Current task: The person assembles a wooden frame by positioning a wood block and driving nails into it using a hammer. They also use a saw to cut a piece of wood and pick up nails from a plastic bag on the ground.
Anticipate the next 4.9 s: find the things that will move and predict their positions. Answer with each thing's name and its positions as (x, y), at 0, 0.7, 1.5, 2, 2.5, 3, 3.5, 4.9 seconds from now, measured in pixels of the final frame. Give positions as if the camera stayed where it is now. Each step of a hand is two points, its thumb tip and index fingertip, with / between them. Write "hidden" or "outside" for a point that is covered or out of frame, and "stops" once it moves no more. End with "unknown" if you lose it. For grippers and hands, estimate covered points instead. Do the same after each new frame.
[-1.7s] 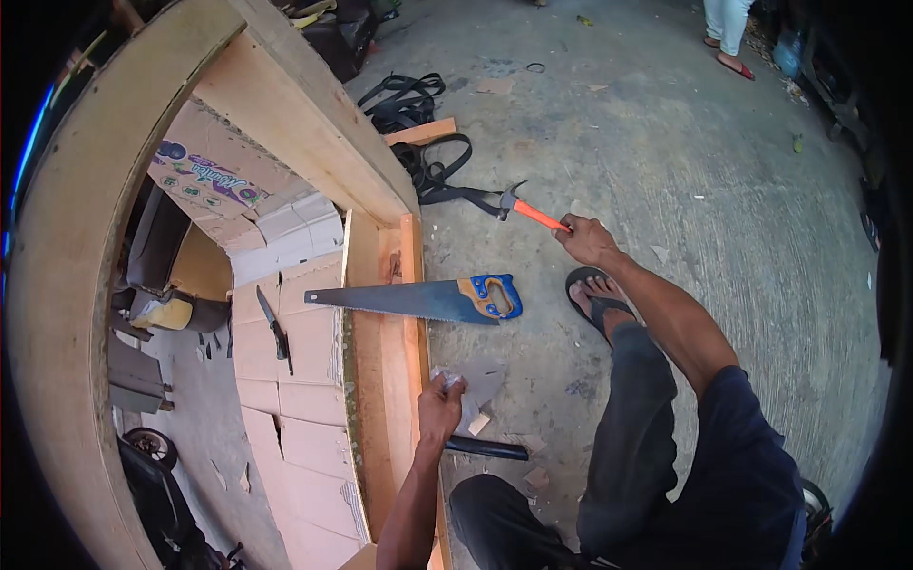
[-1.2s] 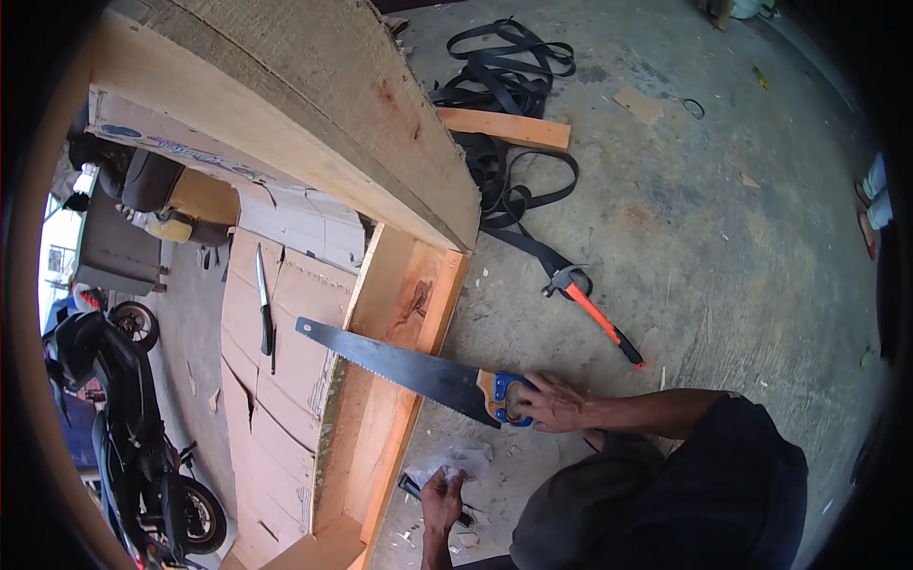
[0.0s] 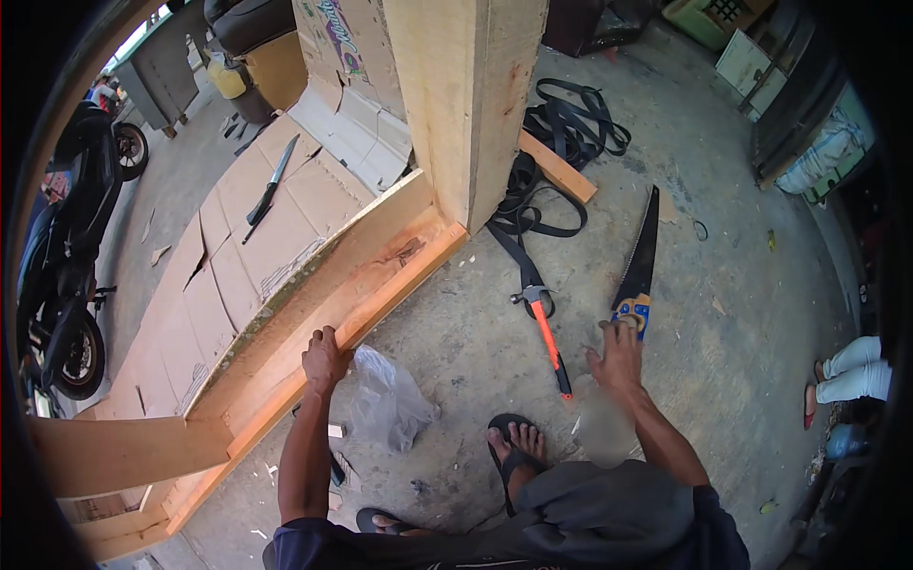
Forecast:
clear plastic bag of nails: (391, 402) (391, 402) (577, 286) (588, 278) stops
black bar-shaped tool: (335, 467) (335, 467) (381, 423) (435, 387) (541, 284) (540, 295) stops
long orange wood block: (556, 167) (556, 167) (556, 167) (556, 167) (556, 167) (540, 152) (607, 232) (487, 249)
small pale wood scrap: (335, 430) (335, 430) (383, 415) (468, 383) (494, 355) stops
left hand: (350, 348)/(331, 325) (345, 362)/(329, 336) (394, 411)/(385, 401) (411, 440)/(408, 430) (323, 429)/(323, 422) (329, 419)/(325, 411) (477, 342)/(470, 335) (462, 232)/(475, 238)
right hand: (591, 351)/(605, 323) (459, 370)/(447, 308) (522, 351)/(525, 329) (442, 413)/(441, 376) (554, 290)/(561, 269) (548, 184)/(566, 153) (613, 275)/(622, 254) (522, 290)/(520, 265)

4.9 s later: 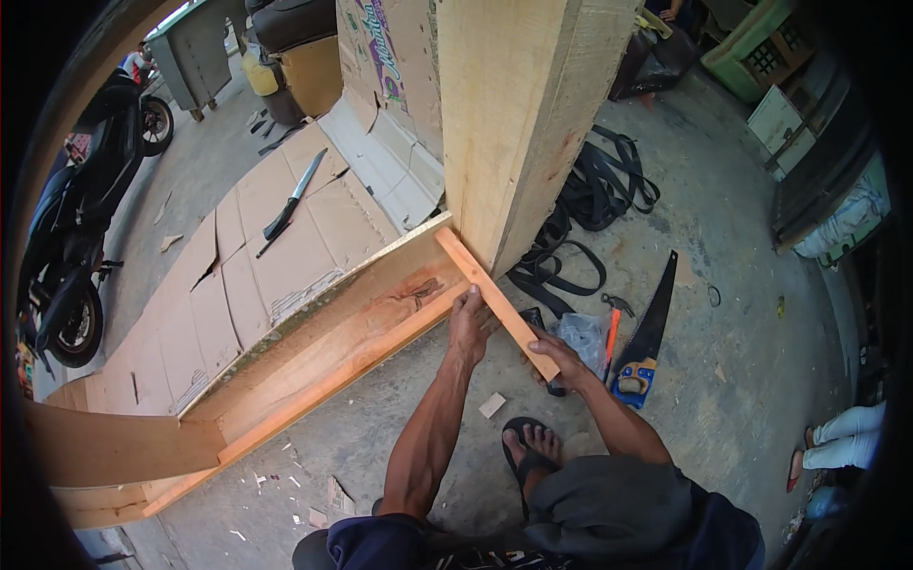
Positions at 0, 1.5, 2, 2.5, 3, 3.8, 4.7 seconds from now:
hand saw with blue handle: (649, 335) (649, 335) (649, 335) (649, 322) (647, 324) (656, 375) (656, 375)
long orange wood block: (498, 304) (501, 298) (418, 314) (432, 347) (484, 310) (500, 299) (501, 297)
left hand: (474, 281)/(485, 285) (463, 273)/(489, 272) (392, 298)/(396, 310) (415, 296)/(430, 302) (448, 275)/(473, 276) (455, 277)/(478, 269) (463, 279)/(496, 271)
right hand: (526, 346)/(527, 319) (541, 332)/(522, 336) (644, 385)/(650, 368) (619, 396)/(630, 371) (613, 400)/(620, 378) (533, 435)/(546, 420) (543, 311)/(537, 295)

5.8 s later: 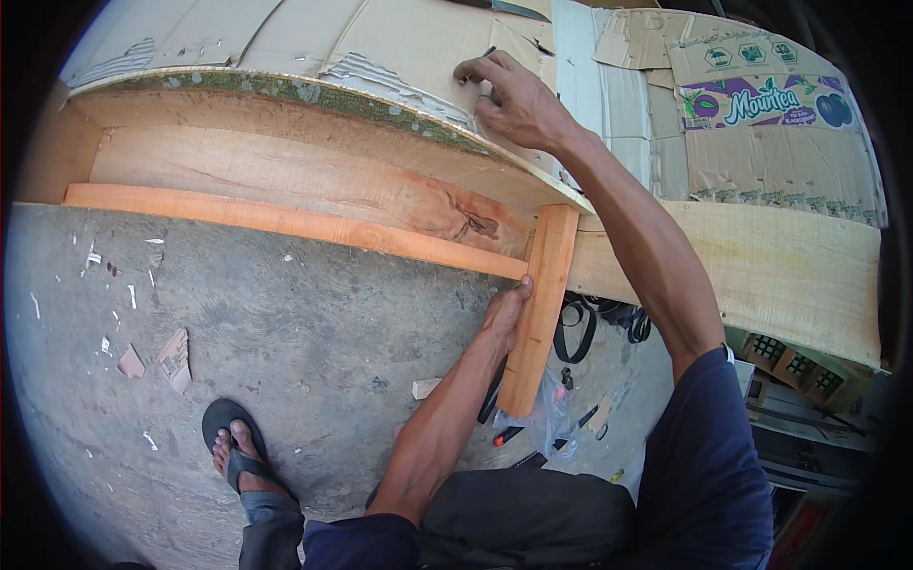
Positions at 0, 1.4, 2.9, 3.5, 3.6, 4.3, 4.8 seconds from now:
hand saw with blue handle: (542, 455) (542, 455) (598, 492) hidden hidden hidden hidden
long orange wood block: (539, 311) (534, 329) hidden hidden hidden hidden hidden
thin dark pencil: (478, 66) (528, 230) hidden hidden hidden hidden hidden
right hand: (484, 95)/(462, 68) (518, 249)/(538, 240) (585, 506)/(586, 497) unknown

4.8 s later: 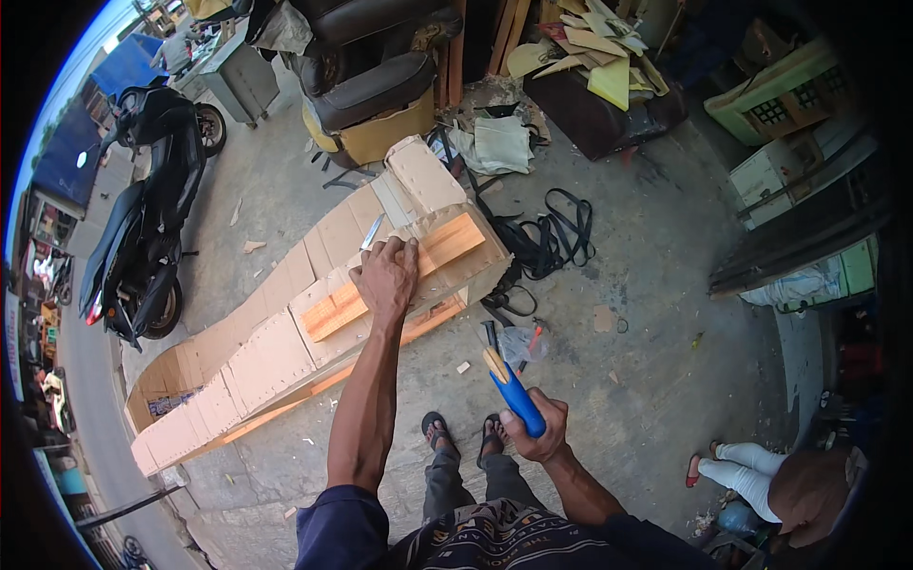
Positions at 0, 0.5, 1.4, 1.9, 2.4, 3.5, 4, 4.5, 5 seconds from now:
hand saw with blue handle: (482, 342) (503, 384) (514, 396) (447, 272) (459, 311) (440, 282) (462, 322) (504, 376) (472, 322)
right hand: (506, 414)/(509, 408) (524, 443)/(534, 439) (533, 440)/(540, 439) (507, 375)/(520, 383) (496, 382)/(508, 383) (493, 384)/(505, 392) (510, 388)/(513, 385) (541, 443)/(548, 443) (519, 406)/(523, 399)

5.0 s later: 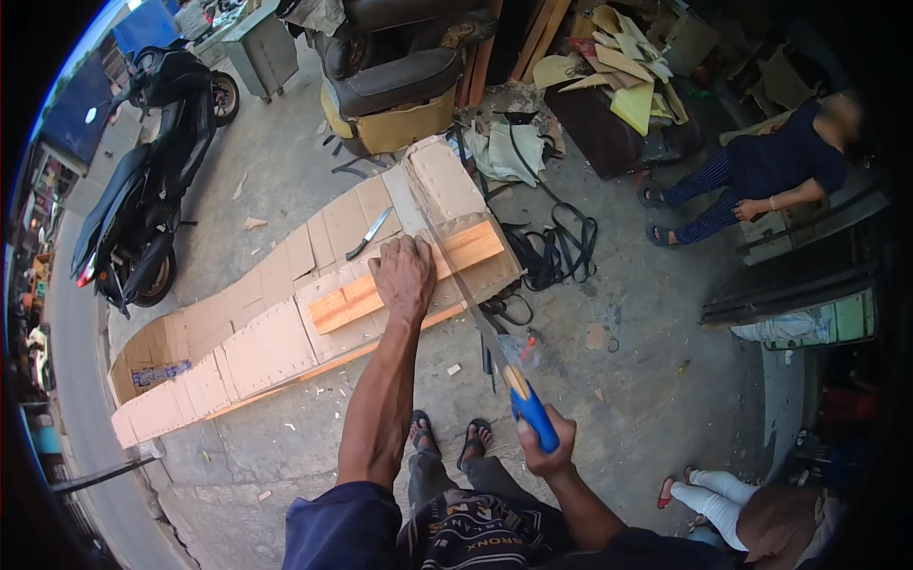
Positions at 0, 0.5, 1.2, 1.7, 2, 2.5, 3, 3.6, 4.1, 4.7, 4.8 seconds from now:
hand saw with blue handle: (488, 336) (447, 255) (485, 330) (445, 247) (484, 327) (444, 264) (497, 378) (416, 245) (443, 306) (432, 269) (415, 237)
long orange wood block: (407, 276) (408, 276) (407, 278) (410, 273) (406, 278) (396, 269) (381, 272) (383, 268) (373, 269) (383, 263) (383, 262)
left hand: (421, 232)/(414, 242) (425, 230)/(417, 241) (421, 235)/(413, 246) (422, 234)/(414, 245) (416, 241)/(409, 251) (403, 229)/(396, 239) (381, 226)/(381, 254) (385, 218)/(387, 247) (381, 232)/(381, 261) (386, 217)/(387, 244) (389, 217)/(389, 242)
right hand: (520, 420)/(523, 413) (489, 349)/(500, 356) (514, 405)/(520, 404) (502, 369)/(513, 378) (509, 404)/(514, 404) (480, 345)/(489, 351) (522, 430)/(524, 425) (451, 318)/(466, 326) (465, 361)/(476, 363) (457, 334)/(469, 340) (443, 310)/(458, 319)

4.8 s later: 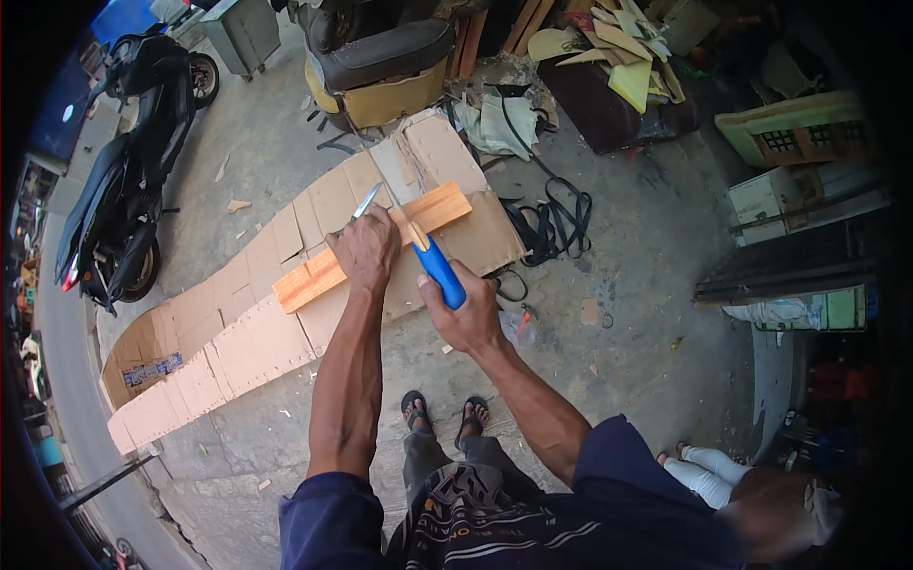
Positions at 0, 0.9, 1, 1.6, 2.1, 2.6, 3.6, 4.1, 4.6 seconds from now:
hand saw with blue handle: (409, 222) (440, 306) (489, 372) (420, 229) (440, 312) (483, 380) (420, 223) (598, 266) hidden
long orange wood block: (372, 248) (354, 256) (369, 253) (375, 244) (353, 250) (368, 251) (375, 244) (329, 297) (403, 407)
left hand: (377, 199)/(378, 225) (373, 202)/(372, 230) (371, 211)/(368, 238) (377, 201)/(373, 226) (366, 205)/(364, 226) (367, 206)/(363, 225) (380, 200)/(375, 224) (355, 256)/(361, 269) (438, 373)/(433, 390)
right hand: (444, 301)/(459, 309) (481, 388)/(490, 389) (498, 420)/(503, 416) (450, 319)/(463, 326) (472, 396)/(481, 398) (479, 411)/(484, 408) (434, 297)/(446, 309) (566, 322)/(578, 320) (463, 239)/(485, 179)

